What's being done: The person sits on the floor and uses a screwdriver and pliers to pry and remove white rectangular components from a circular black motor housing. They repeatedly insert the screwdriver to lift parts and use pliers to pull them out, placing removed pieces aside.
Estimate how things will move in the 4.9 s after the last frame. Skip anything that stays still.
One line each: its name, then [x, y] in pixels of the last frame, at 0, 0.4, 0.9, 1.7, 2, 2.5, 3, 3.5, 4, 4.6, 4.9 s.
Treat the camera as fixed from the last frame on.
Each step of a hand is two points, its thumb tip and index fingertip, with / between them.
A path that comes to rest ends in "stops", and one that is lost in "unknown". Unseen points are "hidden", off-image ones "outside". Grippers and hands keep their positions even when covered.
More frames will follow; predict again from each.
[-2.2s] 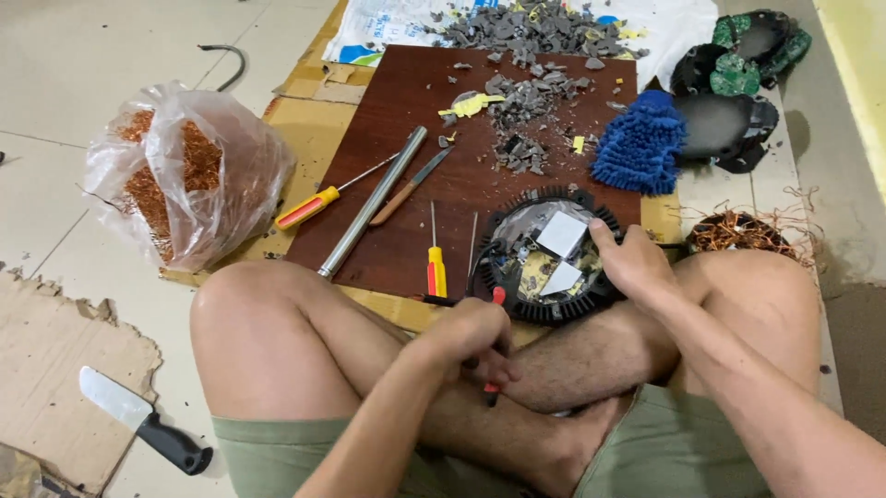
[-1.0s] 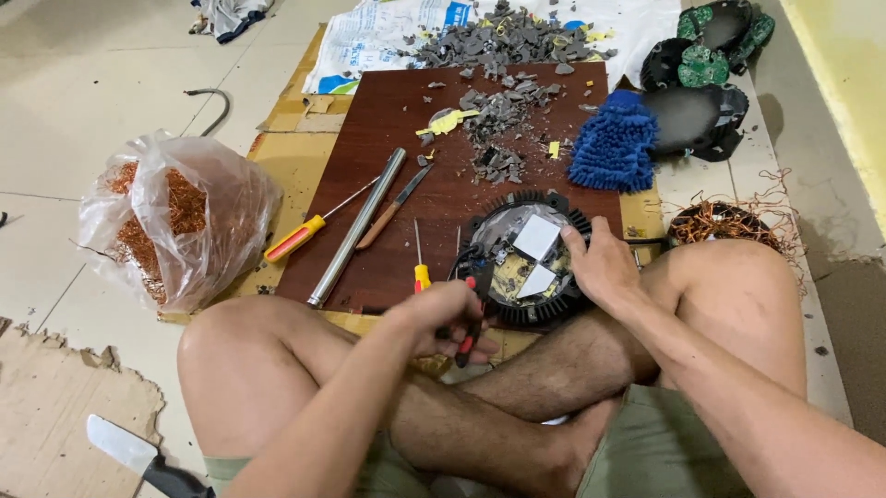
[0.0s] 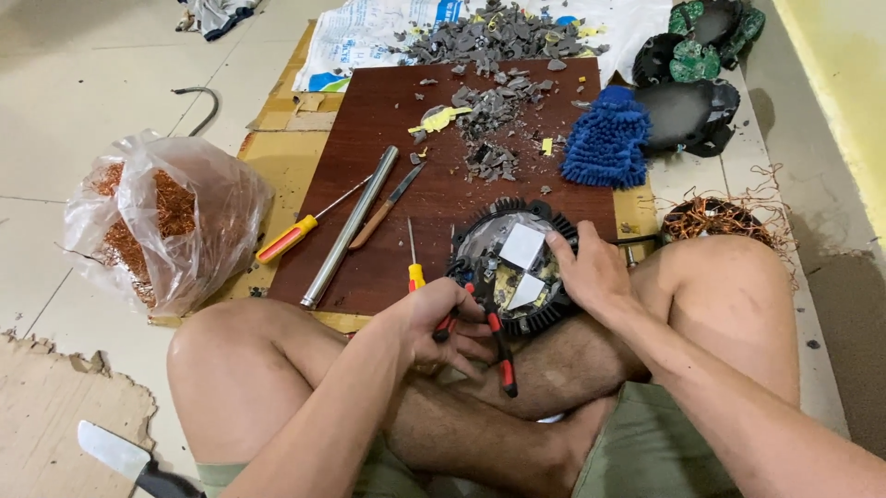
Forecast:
red and black pliers: [479, 304] [483, 317] [466, 314] [453, 319] [465, 300] [451, 290] [439, 280] [453, 292] [455, 308] [441, 285] [437, 283]
left hand: [480, 312]/[490, 317] [485, 317]/[492, 324] [462, 309]/[486, 324] [463, 308]/[468, 319] [449, 305]/[449, 310] [426, 295]/[422, 282] [417, 288]/[418, 274] [432, 313]/[439, 295] [434, 323]/[447, 304] [436, 301]/[428, 300] [427, 317]/[423, 333]
right hand: [551, 232]/[582, 228] [549, 234]/[580, 229] [552, 236]/[579, 233] [549, 236]/[580, 230] [552, 241]/[581, 231] [545, 243]/[574, 234] [540, 244]/[572, 235] [555, 241]/[578, 242] [523, 295]/[523, 285] [732, 189]/[748, 187] [750, 208]/[762, 211]

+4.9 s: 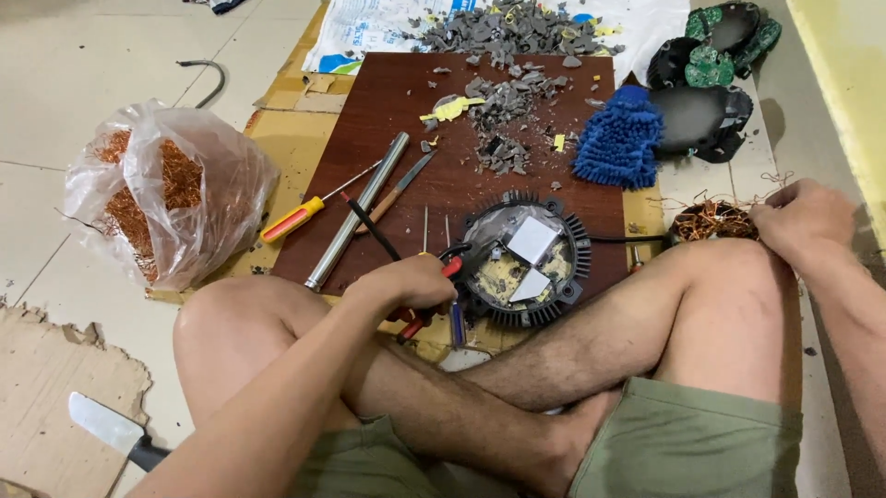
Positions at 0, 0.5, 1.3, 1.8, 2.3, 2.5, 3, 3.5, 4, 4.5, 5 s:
red and black pliers: [450, 270] [440, 281] [444, 278] [443, 275] [471, 310] [479, 310] [475, 325] [480, 317] [486, 297] [498, 290] [485, 299]
left hand: [439, 303]/[434, 318] [459, 292]/[450, 293] [460, 293]/[451, 292] [458, 291]/[447, 294] [483, 316]/[488, 332] [487, 324]/[488, 333] [487, 337]/[488, 340] [490, 328]/[496, 341] [499, 288]/[503, 304] [509, 278]/[517, 292] [503, 301]/[500, 304]
right hand: [763, 214]/[774, 218] [496, 278]/[503, 270] [508, 275]/[511, 274] [498, 233]/[500, 226] [536, 227]/[552, 188] [519, 260]/[516, 241] [511, 270]/[502, 247] [519, 225]/[523, 212] [555, 223]/[571, 219] [552, 225]/[572, 210] [552, 225]/[569, 217]

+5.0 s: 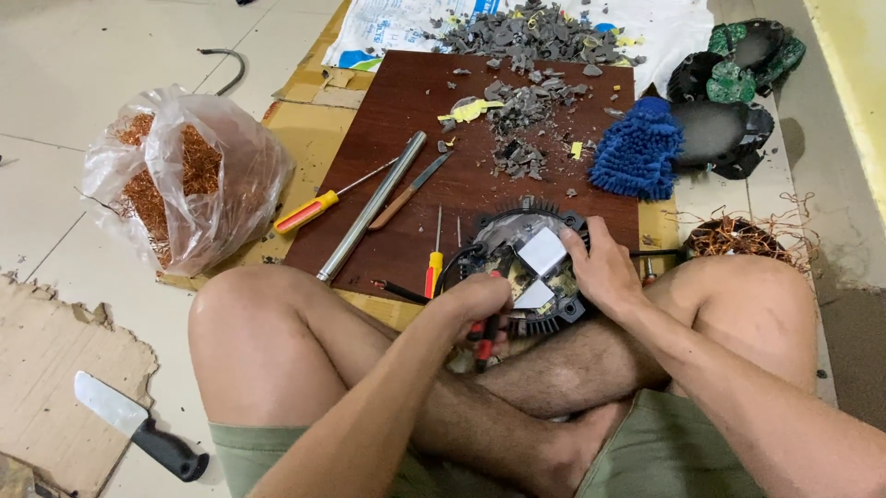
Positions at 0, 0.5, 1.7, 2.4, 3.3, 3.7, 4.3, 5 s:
round black finned motor housing: [527, 268] [529, 276] [532, 263] [532, 263] [548, 245] [550, 241] [547, 230] [535, 250]
red and black pliers: [494, 302] [473, 285] [481, 299] [463, 278] [387, 250] [393, 223] [383, 233] [383, 233]
yellow and red screwdriver: [435, 267] [435, 267] [435, 267] [435, 267] [435, 267] [435, 267] [444, 244] [472, 276]
left hand: [512, 304]/[509, 307] [454, 290]/[449, 292] [461, 323]/[462, 300] [450, 298]/[445, 293] [402, 239]/[393, 243] [416, 245]/[392, 231] [444, 253]/[445, 241] [468, 293]/[466, 275]
right hand: [566, 231]/[582, 224] [566, 235]/[579, 224] [542, 282]/[536, 264] [788, 216]/[804, 208] [579, 213]/[604, 230] [576, 258]/[591, 242] [581, 230]/[604, 202] [571, 237]/[584, 206]

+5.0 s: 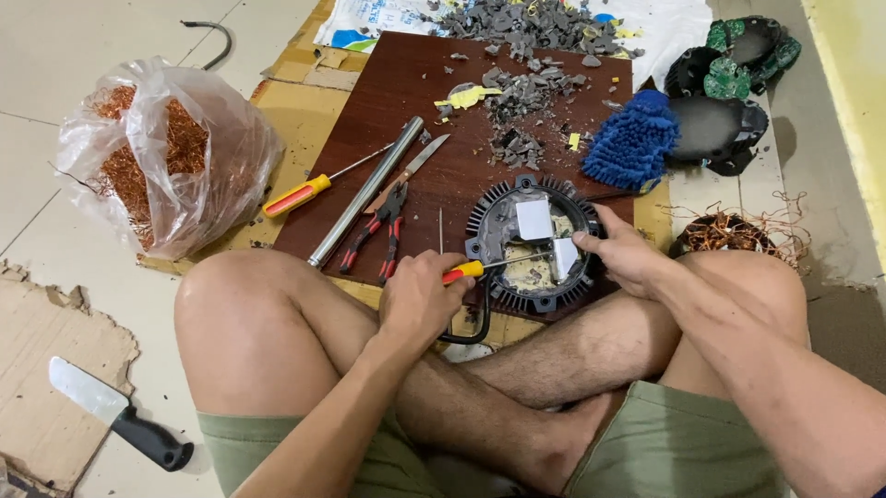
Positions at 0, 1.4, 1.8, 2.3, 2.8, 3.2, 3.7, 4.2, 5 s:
left hand: [465, 287]/[464, 269] [472, 277]/[467, 263] [464, 269]/[453, 278] [444, 261]/[438, 258] [436, 263]/[432, 249] [434, 267]/[426, 255] [430, 260]/[426, 253] [428, 267]/[429, 253] [425, 249]/[413, 272]
right hand: [569, 232]/[582, 202] [570, 235]/[582, 207] [568, 244]/[578, 212] [568, 244]/[578, 214] [566, 246]/[576, 217] [569, 249]/[581, 225] stops

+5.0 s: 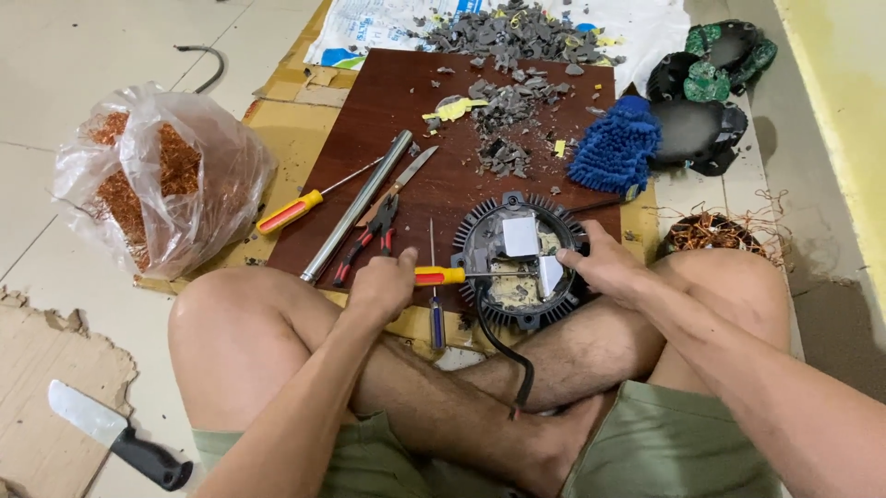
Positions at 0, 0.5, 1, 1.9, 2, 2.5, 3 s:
left hand: [417, 255]/[406, 279] [414, 251]/[407, 274] [419, 257]/[421, 285] [418, 258]/[412, 248] [420, 255]/[414, 278] [419, 258]/[418, 274] [415, 259]/[415, 261]

